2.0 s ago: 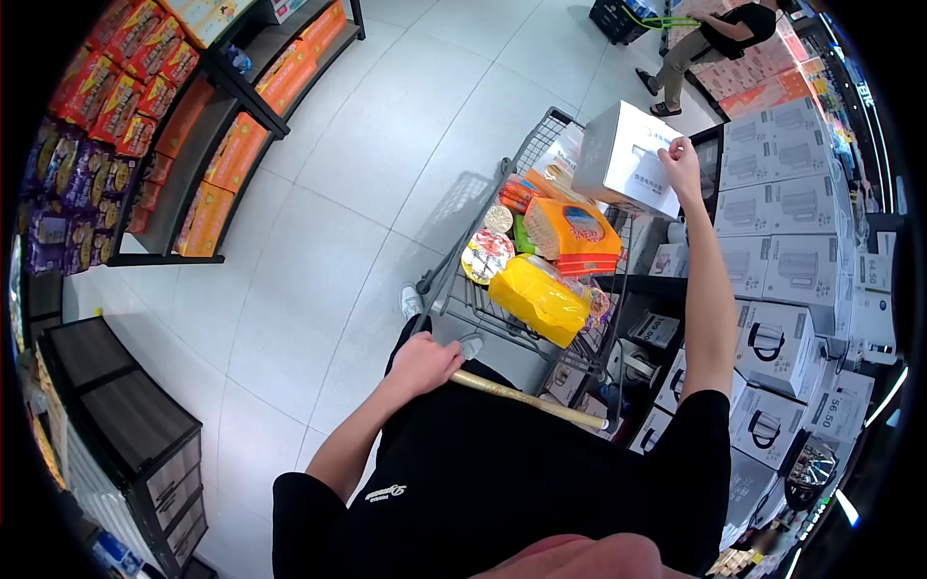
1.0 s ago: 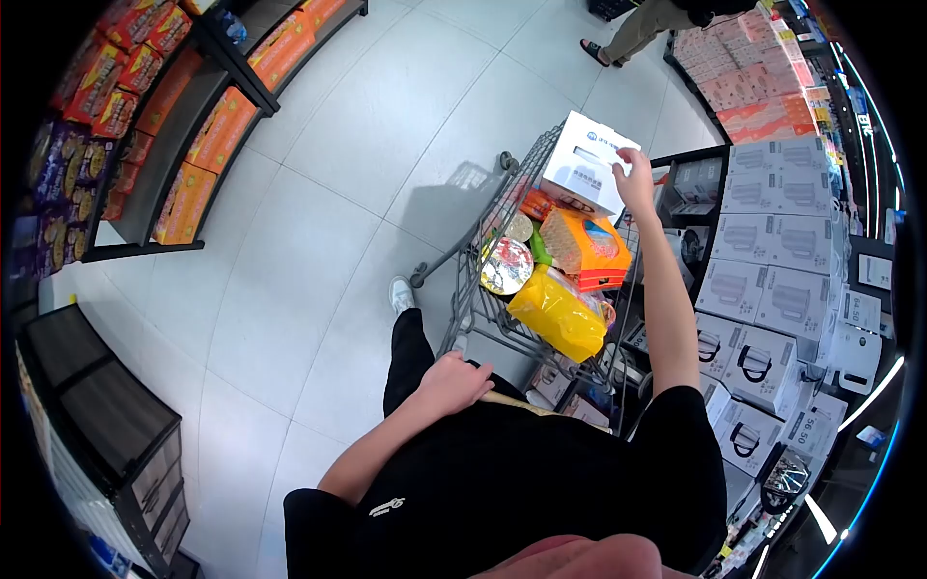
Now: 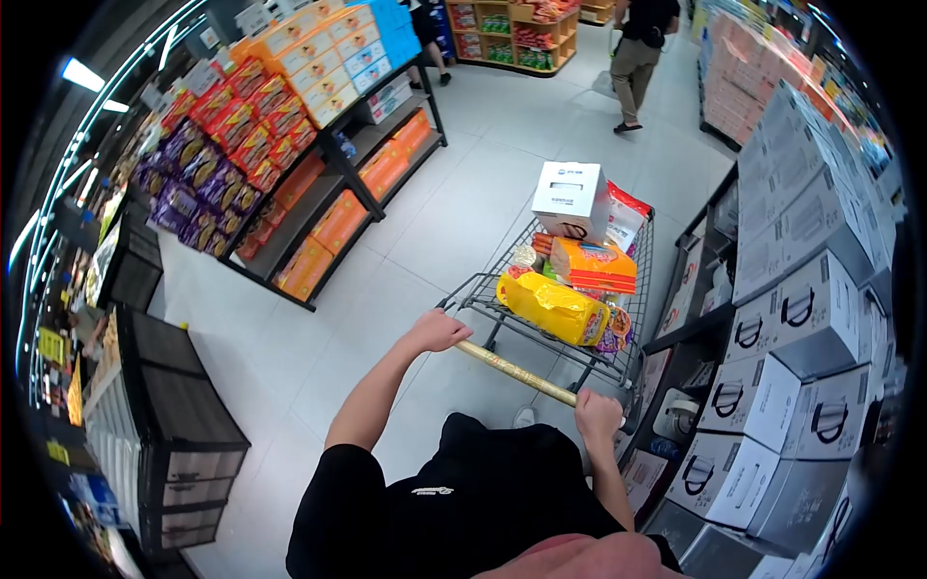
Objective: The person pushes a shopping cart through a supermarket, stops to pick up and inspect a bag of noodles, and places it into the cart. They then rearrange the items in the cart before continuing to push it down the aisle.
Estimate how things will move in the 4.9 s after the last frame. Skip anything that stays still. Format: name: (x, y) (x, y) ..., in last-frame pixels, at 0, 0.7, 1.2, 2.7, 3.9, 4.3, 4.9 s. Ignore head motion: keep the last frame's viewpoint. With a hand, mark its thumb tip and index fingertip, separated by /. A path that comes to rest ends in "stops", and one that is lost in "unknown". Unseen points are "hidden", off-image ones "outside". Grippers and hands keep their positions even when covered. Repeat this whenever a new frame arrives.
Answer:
metal shopping cart: (565, 297) (518, 307) (494, 312) (486, 301) (487, 297) (471, 314) (420, 327)
white cardboard box: (571, 201) (494, 209) (439, 230) (393, 296) (422, 337) (404, 351) (350, 356)
yellow bag of noodles: (555, 307) (517, 310) (486, 314) (473, 312) (471, 317) (456, 328) (412, 331)
left hand: (468, 332)/(455, 338) (440, 362)/(432, 371) (433, 387)/(429, 398) (519, 378)/(522, 387) (541, 356)/(545, 360) (523, 367)/(527, 370) (463, 379)/(469, 383)
right hand: (584, 390)/(585, 403) (568, 380)/(575, 392) (560, 359)/(571, 369) (556, 278)/(555, 276) (515, 242)/(512, 241) (497, 253)/(494, 252) (460, 266)/(460, 263)

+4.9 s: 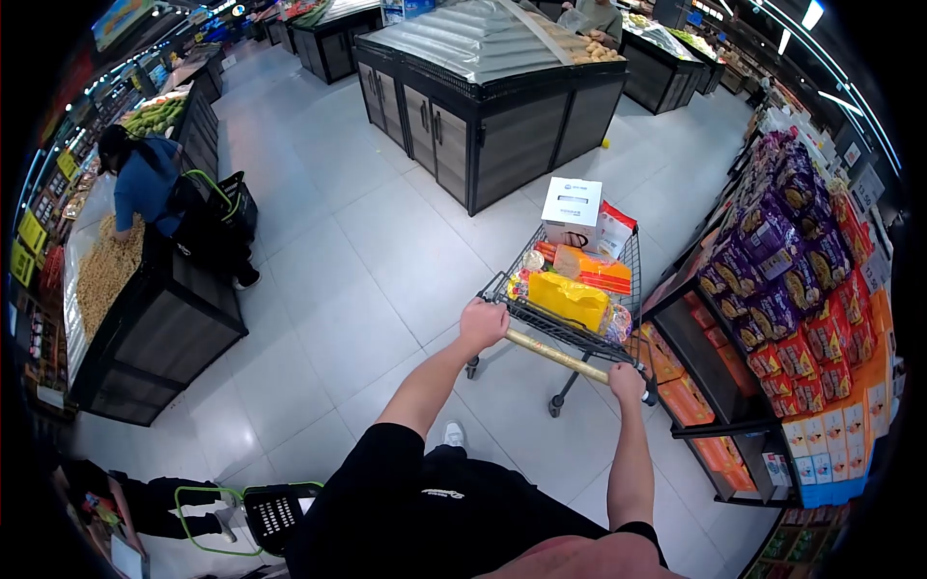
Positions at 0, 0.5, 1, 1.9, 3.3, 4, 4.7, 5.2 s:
metal shopping cart: (574, 294) (595, 282) (613, 254) (629, 205) (660, 170) (665, 149) (676, 143) (687, 146)
white cardboard box: (572, 211) (600, 204) (623, 186) (633, 152) (665, 135) (667, 121) (679, 119) (689, 123)
yellow bag of noodles: (566, 298) (587, 286) (606, 257) (627, 208) (654, 169) (659, 148) (672, 142) (682, 144)
left hand: (506, 313)/(498, 318) (529, 292)/(522, 297) (547, 254)/(540, 259) (588, 203)/(582, 207) (615, 159)/(612, 161) (634, 143)/(630, 146) (645, 136)/(641, 138) (650, 132)/(647, 134)
right hand: (616, 365)/(616, 371) (631, 354)/(630, 360) (634, 322)/(633, 330) (664, 263)/(663, 269) (675, 206)/(675, 209) (685, 184)/(685, 187) (688, 170)/(689, 172) (689, 168)/(694, 165)

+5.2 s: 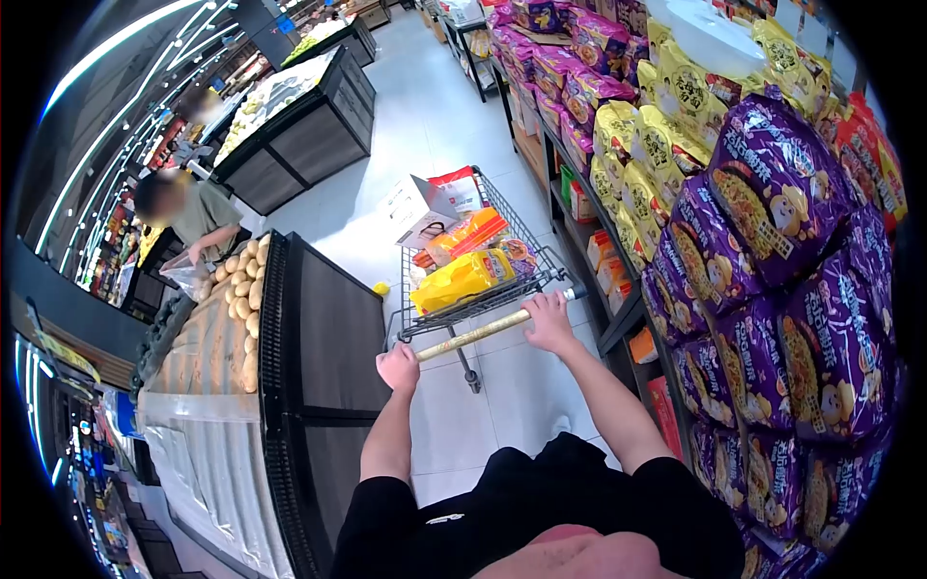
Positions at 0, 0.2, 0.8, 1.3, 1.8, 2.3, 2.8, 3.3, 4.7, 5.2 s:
metal shopping cart: (471, 266) (461, 252) (430, 199) (424, 159) (428, 128) (425, 112) (413, 98) (411, 88) (412, 61) (405, 56)
white cardboard box: (420, 211) (411, 198) (387, 157) (389, 126) (399, 100) (394, 88) (385, 79) (384, 72) (390, 50) (382, 48)
yellow bag of noodles: (461, 279) (453, 263) (422, 208) (419, 167) (424, 135) (420, 118) (411, 102) (408, 92) (410, 65) (403, 60)
left hand: (404, 345)/(405, 354) (400, 326)/(401, 335) (394, 254)/(394, 262) (391, 204)/(392, 213) (391, 170)/(391, 180) (393, 148)/(393, 156) (403, 127)/(396, 137) (404, 116)/(398, 122) (398, 86)/(395, 89) (396, 77)/(395, 79)
right hand: (526, 328)/(525, 307) (522, 311)/(516, 286) (499, 236)/(493, 218) (484, 191)/(481, 176) (473, 152)/(474, 146) (468, 131)/(471, 129) (462, 107)/(465, 109) (456, 91)/(457, 92) (443, 65)/(444, 66) (437, 56)/(437, 55)

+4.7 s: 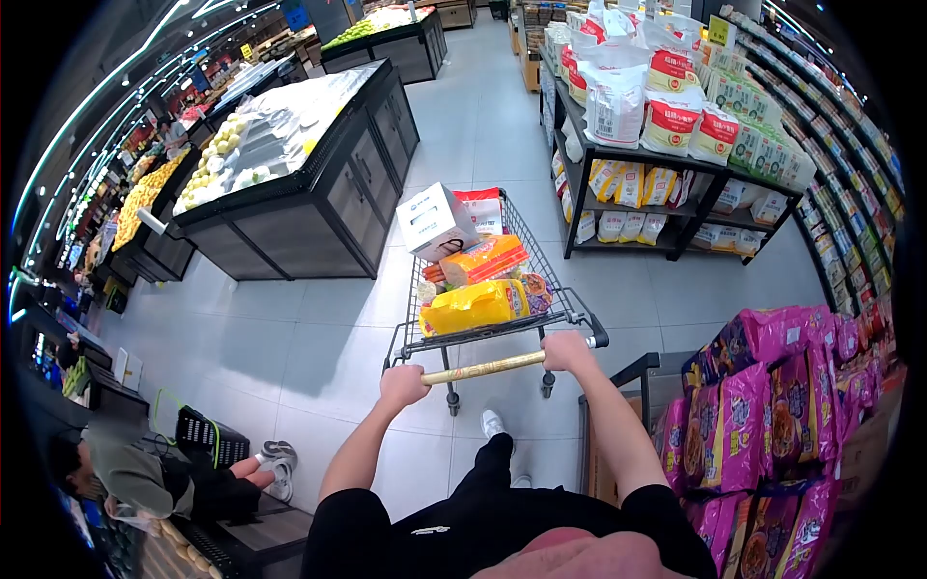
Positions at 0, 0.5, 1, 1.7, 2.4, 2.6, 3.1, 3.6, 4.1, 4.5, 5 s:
metal shopping cart: (484, 292) (472, 232) (471, 183) (461, 141) (440, 106) (441, 100) (448, 82) (452, 73) (451, 63) (450, 60) (458, 54)
white cardboard box: (437, 223) (424, 176) (428, 139) (429, 104) (415, 82) (419, 75) (430, 60) (438, 53) (439, 45) (438, 44) (450, 38)
yellow bag of noodles: (474, 307) (464, 246) (463, 194) (456, 144) (437, 111) (438, 103) (444, 85) (449, 76) (447, 66) (447, 63) (454, 56)
left hand: (427, 384)/(419, 383) (434, 315)/(431, 314) (434, 250)/(430, 250) (426, 187)/(422, 186) (415, 139)/(414, 138) (417, 129)/(415, 128) (416, 110)/(415, 109) (422, 99)/(421, 98) (422, 85)/(421, 84) (427, 76)/(427, 74) (431, 68)/(430, 66)
right hand: (551, 360)/(552, 356) (545, 283)/(548, 280) (532, 224)/(534, 220) (510, 164)/(511, 160) (488, 123)/(488, 120) (486, 115)/(485, 112) (477, 96)/(477, 93) (478, 84)/(477, 81) (472, 75)/(471, 71) (485, 73)/(487, 73) (482, 67)/(485, 69)

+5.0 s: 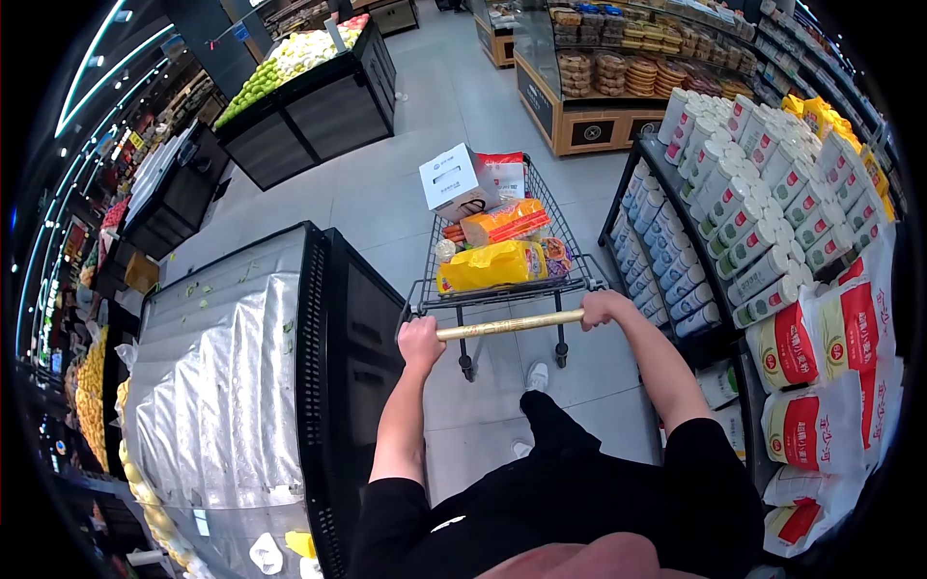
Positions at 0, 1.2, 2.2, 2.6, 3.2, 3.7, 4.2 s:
metal shopping cart: (500, 256) (507, 157) (511, 125) (529, 118) (545, 105) (561, 94) (583, 93)
white cardboard box: (458, 182) (495, 74) (503, 60) (533, 52) (550, 47) (558, 47) (582, 50)
yellow bag of noodles: (490, 266) (499, 164) (504, 128) (520, 120) (538, 105) (555, 94) (578, 92)
left hand: (436, 332)/(433, 333) (432, 201)/(430, 198) (449, 139)/(447, 137) (462, 122)/(460, 120) (487, 105)/(486, 103) (517, 95)/(517, 93) (542, 92)/(542, 89)
right hand: (589, 331)/(593, 325) (542, 230)/(540, 231) (521, 182)/(521, 182) (520, 163)/(518, 162) (533, 137)/(535, 135) (559, 127)/(562, 127) (582, 124)/(585, 124)

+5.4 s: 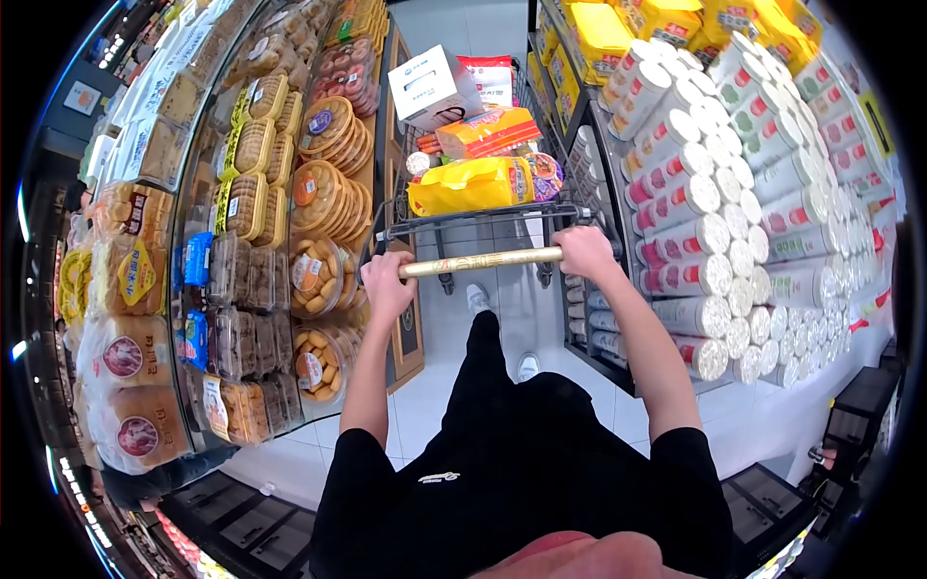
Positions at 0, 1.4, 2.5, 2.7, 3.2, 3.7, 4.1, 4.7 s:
metal shopping cart: (482, 177) (497, 98) (513, 87) (512, 86) (505, 87) (505, 64) stops
white cardboard box: (435, 90) (494, 26) stops
yellow bag of noodles: (471, 187) (483, 118) (606, 7) (605, 8) (589, 6) outside (526, 53) (590, 2)
left hand: (410, 275)/(410, 262) (451, 110)/(448, 110) outside outside outside outside (530, 10)/(522, 10) outside
right hand: (567, 259)/(563, 251) (543, 172)/(542, 166) (544, 170)/(544, 164) (547, 172)/(547, 163) (549, 170)/(546, 160) (536, 110)/(537, 87) (548, 24)/(554, 14) outside

